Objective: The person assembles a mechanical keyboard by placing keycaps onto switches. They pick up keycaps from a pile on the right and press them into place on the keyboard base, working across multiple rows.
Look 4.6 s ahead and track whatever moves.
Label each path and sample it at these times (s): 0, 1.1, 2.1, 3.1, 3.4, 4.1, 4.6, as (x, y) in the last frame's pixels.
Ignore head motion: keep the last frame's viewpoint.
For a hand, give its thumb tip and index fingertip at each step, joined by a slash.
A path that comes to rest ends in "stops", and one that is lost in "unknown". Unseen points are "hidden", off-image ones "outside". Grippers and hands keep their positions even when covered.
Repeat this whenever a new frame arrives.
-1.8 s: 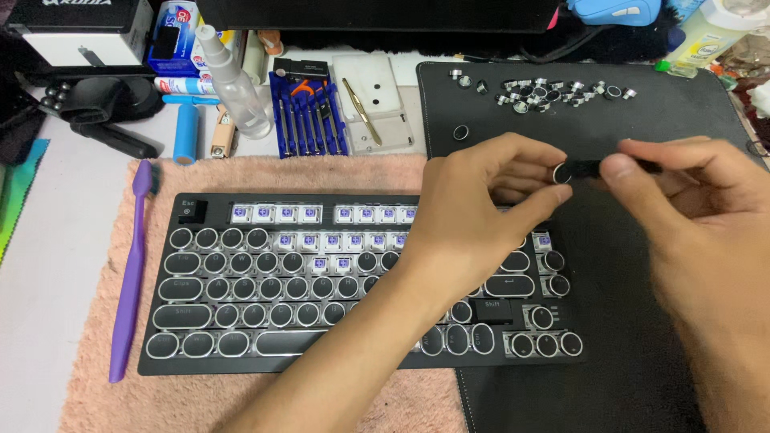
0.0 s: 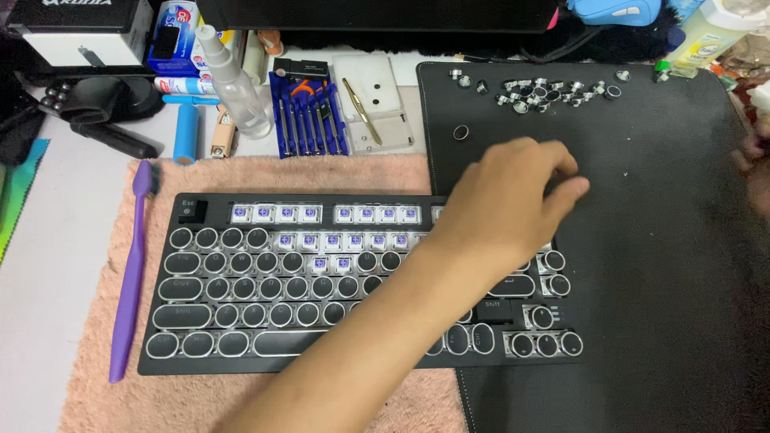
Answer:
small black cleaning brush: hidden (664, 175) (723, 145) (684, 153) (706, 163) hidden hidden
round black silver-rimmed keycap: hidden hidden (601, 162) (599, 167) (607, 197) (612, 207) (549, 244)
left hand: (579, 182)/(566, 181) (586, 156)/(607, 137) (599, 188)/(610, 153) (602, 187)/(615, 158) (609, 215)/(608, 194) (630, 223)/(588, 203) (556, 217)/(549, 228)
right hand: (749, 107)/(735, 114) (596, 150)/(602, 128) (724, 150)/(733, 131) (682, 141)/(707, 139) (702, 149)/(702, 117) (625, 207)/(614, 205) (560, 241)/(561, 257)

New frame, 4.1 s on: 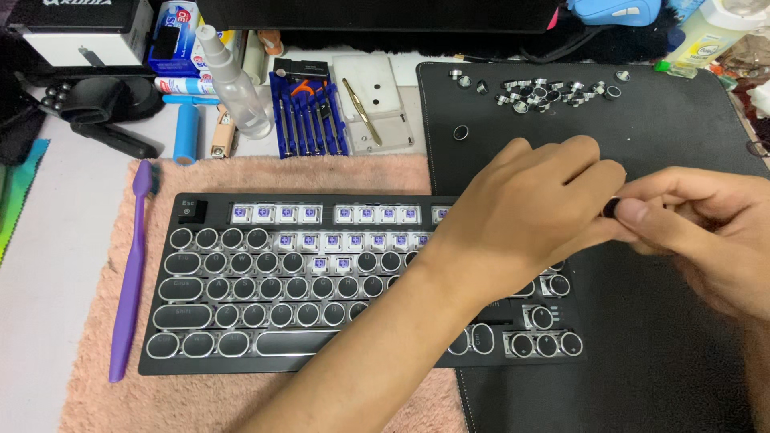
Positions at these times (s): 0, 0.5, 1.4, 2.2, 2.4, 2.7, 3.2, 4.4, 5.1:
round black silver-rimmed keycap: (612, 208) (550, 245) stops
round black silver-rimmed keycap: (614, 91) (614, 91) (614, 91) (614, 91) (614, 91) (614, 91) (614, 91) (534, 142) (534, 148)
left hand: (631, 225)/(588, 204) (556, 218)/(550, 230) (554, 233)/(535, 243) (556, 235)/(537, 241) (551, 238)/(529, 207) (553, 232)/(522, 188) (520, 147)/(501, 182) (526, 143)/(535, 149) (527, 150)/(535, 154)
right hand: (626, 208)/(614, 206) (561, 242)/(562, 259) (555, 230)/(553, 250) (553, 232)/(551, 241) (548, 235)/(568, 241) (584, 199)/(584, 198) (607, 101)/(623, 93) (561, 153)/(543, 128) (577, 145)/(593, 141)

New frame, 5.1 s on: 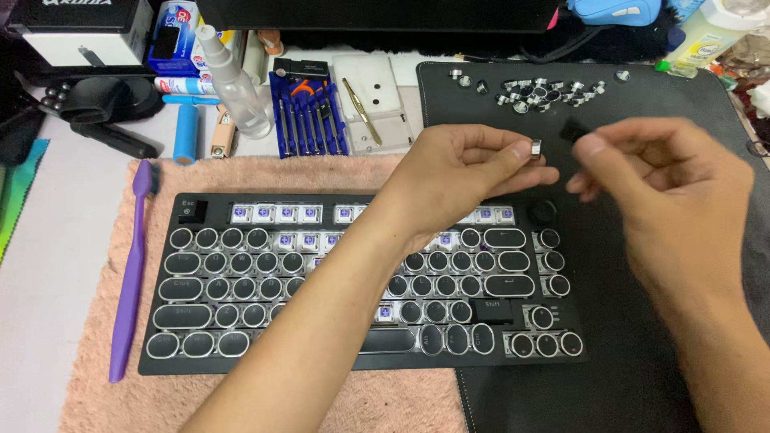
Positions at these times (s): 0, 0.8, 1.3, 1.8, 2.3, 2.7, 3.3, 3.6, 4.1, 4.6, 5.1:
small black cleaning brush: (586, 140) (589, 155) (604, 149) (621, 141) (626, 139) (633, 137) (628, 138) (631, 138) (626, 139) (619, 144) (599, 146)
round black silver-rimmed keycap: (535, 148) (536, 147) (533, 161) (499, 194) (509, 214) (500, 208) (492, 218) (491, 219) (490, 215) stops
left hand: (528, 150)/(536, 154) (553, 165)/(545, 143) (555, 185)/(549, 158) (494, 221)/(501, 198) (504, 209)/(512, 221) (492, 198)/(507, 208) (486, 210)/(490, 228) (482, 202)/(482, 229) (465, 199)/(444, 207) (477, 200)/(489, 202) (463, 127)/(481, 96)
right hand: (579, 145)/(594, 141) (576, 154)/(580, 152) (595, 142)/(601, 139) (614, 132)/(620, 132) (619, 129)/(623, 131) (627, 127)/(632, 128) (622, 131)/(624, 132) (624, 130)/(628, 131) (618, 132)/(620, 134) (612, 136)/(615, 137) (594, 139)/(595, 140)

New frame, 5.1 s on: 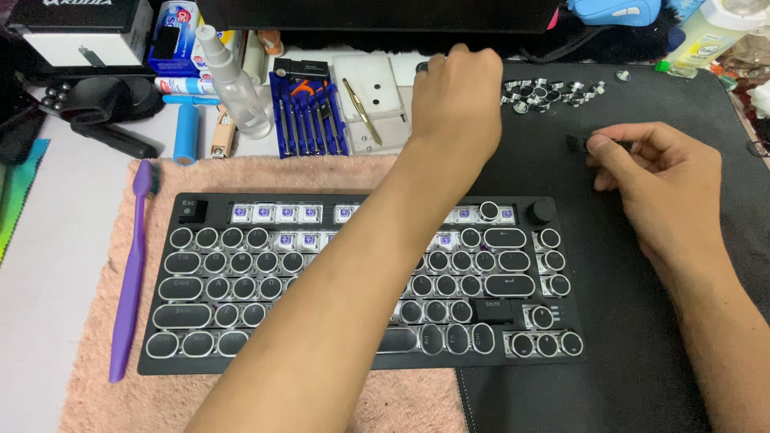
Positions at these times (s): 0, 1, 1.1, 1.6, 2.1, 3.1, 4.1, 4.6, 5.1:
small black cleaning brush: (599, 144) (601, 142) (604, 137) (615, 133) (626, 140) (598, 145) (595, 144) (617, 134) (618, 131)
round black silver-rimmed keycap: hidden hidden hidden (557, 135) (583, 116) (400, 175) (285, 208) stops
left hand: (463, 126)/(481, 94) (484, 119)/(481, 91) (492, 121)/(493, 93) (538, 144)/(540, 120) (599, 135)/(597, 105) (418, 193)/(413, 171) (305, 224)/(283, 214) (356, 212)/(342, 201) (439, 88)/(436, 60)
right hand: (594, 137)/(594, 139) (596, 134)/(597, 133) (598, 132)/(600, 128) (609, 129)/(613, 120) (614, 132)/(626, 127) (590, 145)/(595, 136) (588, 142)/(591, 135) (612, 130)/(613, 126) (612, 128)/(613, 123)

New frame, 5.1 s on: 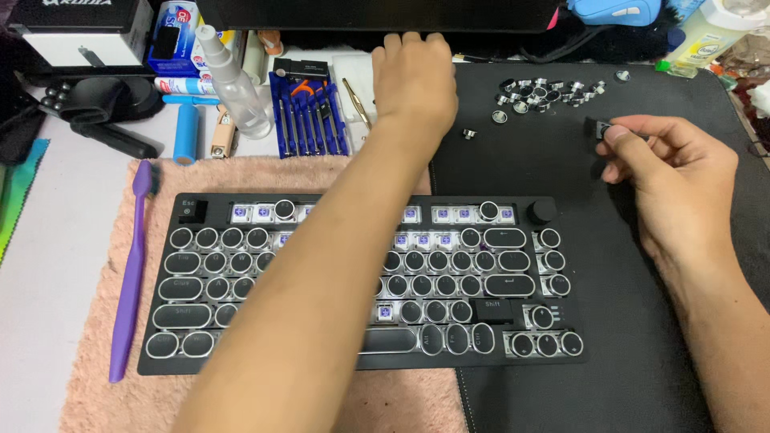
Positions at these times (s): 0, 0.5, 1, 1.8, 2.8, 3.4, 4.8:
small black cleaning brush: (617, 131) (615, 133) (617, 130) (582, 159) (585, 160) (579, 169) (596, 145)
round black silver-rimmed keycap: hidden hidden hidden (536, 161) (539, 158) (532, 159) (244, 215)
left hand: (438, 89)/(436, 60) (431, 76)/(443, 54) (470, 142)/(522, 54) (535, 162)/(555, 125) (541, 172)/(557, 138) (540, 172)/(549, 138) (242, 228)/(245, 214)
right hand: (611, 128)/(611, 124) (609, 129)/(610, 125) (612, 127)/(617, 118) (581, 155)/(588, 144) (575, 157)/(585, 148) (566, 165)/(576, 157) (590, 143)/(596, 134)

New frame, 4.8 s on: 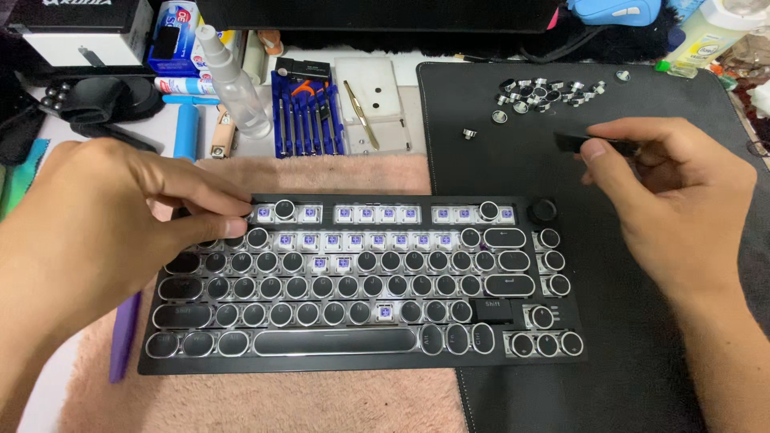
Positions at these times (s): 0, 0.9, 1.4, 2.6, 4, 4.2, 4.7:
small black cleaning brush: (597, 144) (614, 136) (613, 136) (618, 134) (610, 136) stops
left hand: (243, 227)/(246, 214) (223, 247)/(236, 232) (238, 225)/(241, 214) (237, 221)/(246, 214) (244, 290)/(233, 190) (250, 282)/(239, 191) (470, 136)/(456, 109)
right hand: (591, 143)/(597, 133) (611, 133)/(615, 124) (610, 130)/(615, 125) (613, 130)/(621, 121) (605, 132)/(609, 127) stops

